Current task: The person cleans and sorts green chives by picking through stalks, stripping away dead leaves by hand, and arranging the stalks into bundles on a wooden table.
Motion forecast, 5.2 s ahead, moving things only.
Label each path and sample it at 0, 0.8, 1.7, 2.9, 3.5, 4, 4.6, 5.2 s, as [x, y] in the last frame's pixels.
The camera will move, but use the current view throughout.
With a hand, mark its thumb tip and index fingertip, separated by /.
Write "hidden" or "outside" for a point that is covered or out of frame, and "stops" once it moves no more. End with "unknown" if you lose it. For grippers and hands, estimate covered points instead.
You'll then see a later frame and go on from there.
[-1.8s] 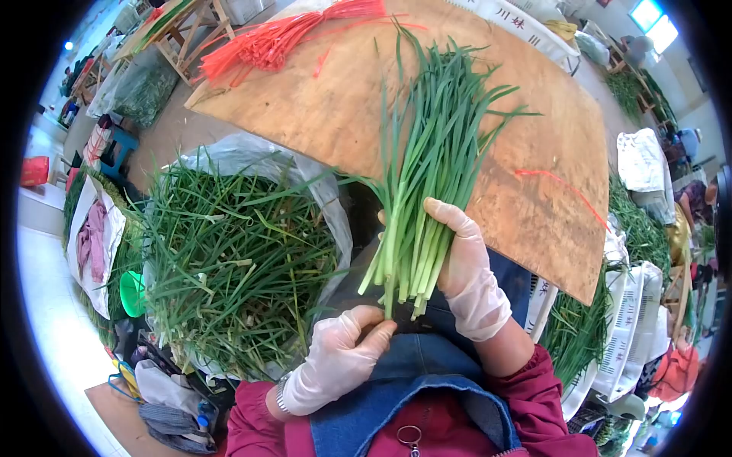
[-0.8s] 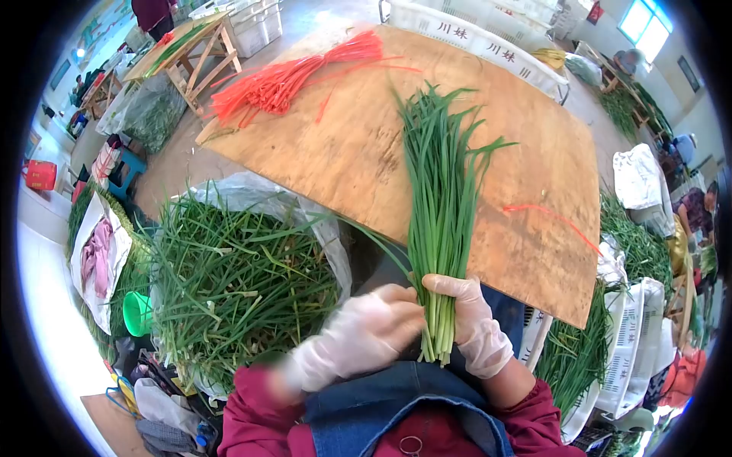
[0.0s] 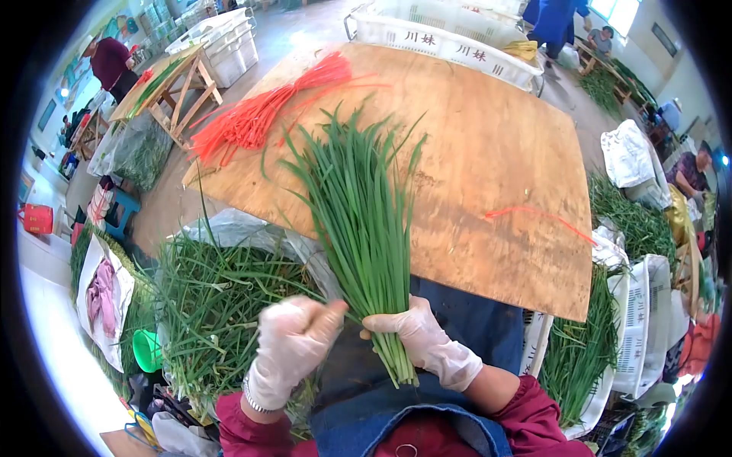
bunch of green chives: [366, 234] [374, 254] [518, 62] [566, 202] [626, 276] [645, 292] [650, 270] [571, 187]
single red plastic tie: [541, 214] [541, 214] [541, 214] [541, 214] [541, 214] [541, 214] [565, 223] [537, 215]
left hand: [337, 311]/[329, 312] [382, 306]/[387, 299] [517, 164]/[480, 88] unknown
right hand: [367, 320]/[368, 307] [357, 353]/[347, 340] [512, 93]/[506, 51] [567, 185]/[550, 177] [652, 274]/[639, 239] [663, 288]/[655, 268] [659, 259]/[646, 249] [564, 170]/[565, 178]

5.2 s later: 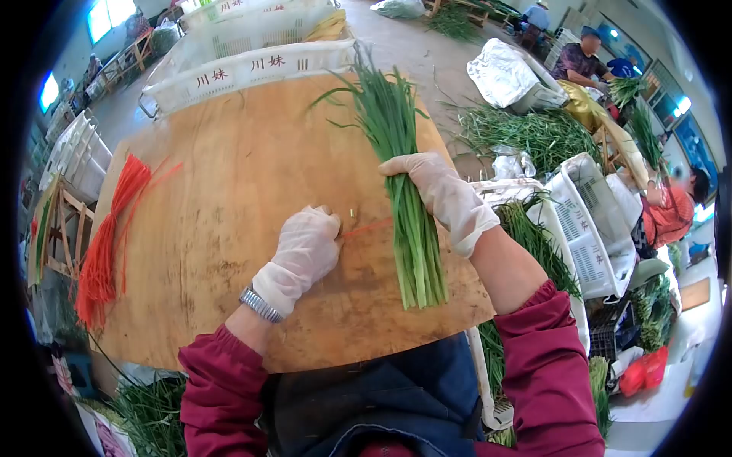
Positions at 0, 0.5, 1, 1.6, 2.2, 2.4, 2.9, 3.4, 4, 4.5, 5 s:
bunch of green chives: [403, 183] [379, 181] [383, 200] stops
single red plastic tie: [387, 223] [368, 226] [323, 246] stops
left hand: [339, 240]/[328, 232] [335, 240]/[328, 231] [327, 245]/[321, 236] [431, 362]/[433, 357] [483, 378]/[486, 371] [398, 339]/[394, 332] [398, 292]/[385, 285] [382, 287]/[385, 280] [410, 275]/[406, 276] [390, 276]/[392, 279] [213, 430]/[215, 422]
right hand: [384, 166]/[391, 174] [368, 180]/[379, 180] [421, 171]/[430, 178] [582, 316]/[577, 311] [525, 336]/[521, 334] [516, 281]/[511, 278] [374, 233]/[405, 205] [400, 223]/[401, 203] [406, 221]/[403, 207] [404, 222]/[407, 205] [394, 219]/[404, 206]

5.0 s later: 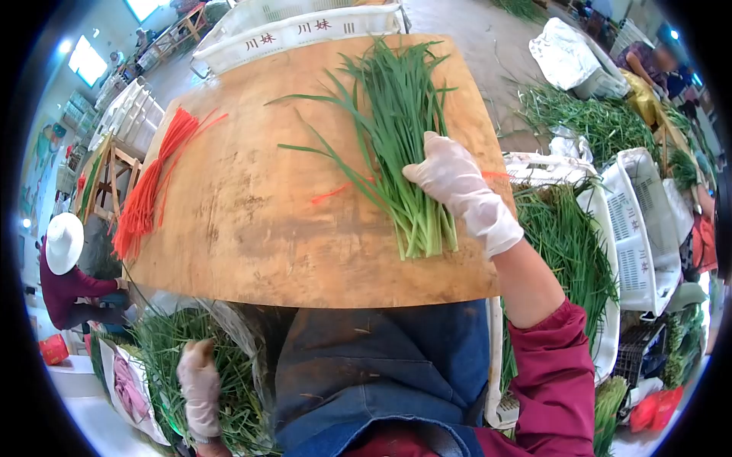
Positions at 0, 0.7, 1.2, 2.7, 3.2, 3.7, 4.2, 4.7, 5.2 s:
bunch of green chives: hidden hidden hidden [583, 315] [584, 318] [578, 319] [577, 306] [560, 293] [573, 334]
left hand: [206, 353]/[210, 346] [349, 231]/[349, 225] [339, 180]/[337, 172] [475, 352]/[482, 352] [475, 353]/[480, 353] [477, 351]/[483, 350] [554, 344]/[535, 346] [552, 322]/[548, 331] [541, 382]/[542, 337]
right hand: [412, 165]/[426, 154] [566, 209]/[561, 199] [543, 213]/[547, 195] [566, 365]/[585, 363] [557, 376]/[584, 363] [562, 368]/[573, 364] [561, 352]/[561, 350] [590, 327]/[580, 332] [592, 339]/[571, 320]

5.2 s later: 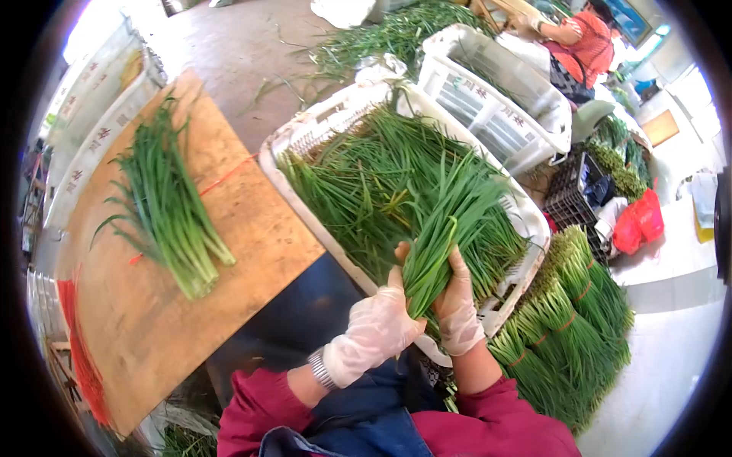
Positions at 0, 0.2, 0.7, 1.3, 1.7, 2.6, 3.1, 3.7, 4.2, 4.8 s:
bunch of green chives: [440, 246] [399, 184] hidden hidden hidden [58, 284] [53, 321] [103, 372] [135, 364] [158, 331]
left hand: [426, 320]/[397, 275] [360, 370]/[295, 283] unknown
right hand: [456, 241]/[418, 237] [392, 245]/[345, 209] unknown

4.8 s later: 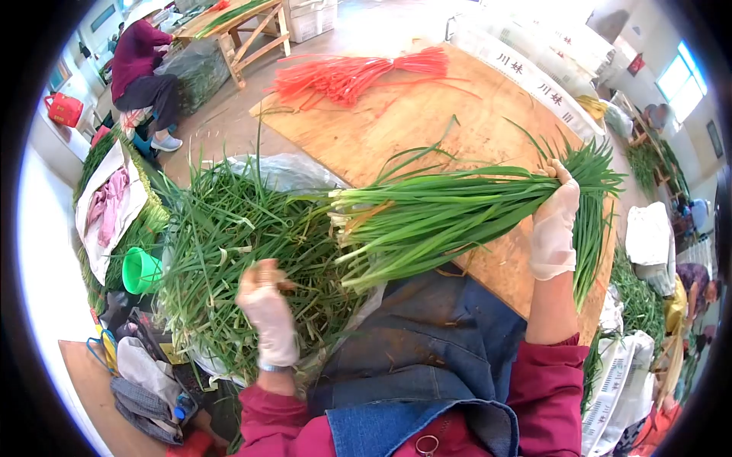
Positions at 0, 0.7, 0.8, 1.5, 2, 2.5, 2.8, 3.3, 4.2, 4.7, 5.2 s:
bunch of green chives: [457, 215] [461, 236] [457, 243] [463, 238] [455, 248] [458, 246] [459, 247] [462, 250] [486, 282] [487, 287] [491, 288]
left hand: [276, 258]/[277, 259] [286, 255]/[286, 256] [277, 268]/[276, 269] [401, 324]/[408, 314] [146, 279]/[146, 277] [348, 303]/[322, 262] [407, 306]/[402, 300] [294, 285]/[277, 267] [361, 285]/[358, 269] [306, 260]/[306, 265] [388, 286]/[391, 284]
right hand: [555, 160]/[552, 161] [558, 167]/[550, 168] [548, 165]/[541, 167] [555, 179]/[551, 180] [565, 185]/[558, 185] [567, 185]/[561, 184] [567, 187]/[561, 184] [566, 190]/[561, 190] [595, 220]/[591, 218] [594, 231]/[591, 226] [599, 231]/[594, 226]

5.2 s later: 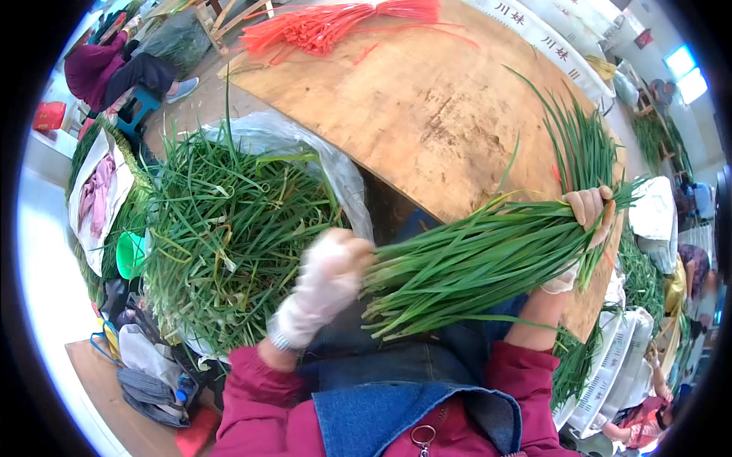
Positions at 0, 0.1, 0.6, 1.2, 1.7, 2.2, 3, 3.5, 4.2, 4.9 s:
bunch of green chives: [489, 258] [486, 256] [489, 259] [491, 257] [487, 252] [488, 253] [490, 245] [484, 243] [485, 239] [462, 177]
left hand: [367, 256]/[369, 254] [261, 246]/[265, 241] [378, 272]/[378, 262] [390, 251]/[391, 240] [306, 285]/[306, 265] [374, 263]/[377, 259] [208, 246]/[212, 236] [380, 273]/[371, 264] [391, 255]/[397, 245] [147, 239]/[158, 236]
right hand: [616, 202]/[611, 195] [615, 202]/[611, 195] [616, 205]/[612, 197] [616, 205]/[614, 198] [615, 194]/[611, 191] [611, 197]/[605, 193] [604, 183]/[597, 173] [598, 178]/[591, 172] [603, 179]/[599, 175] [567, 134]/[565, 139]

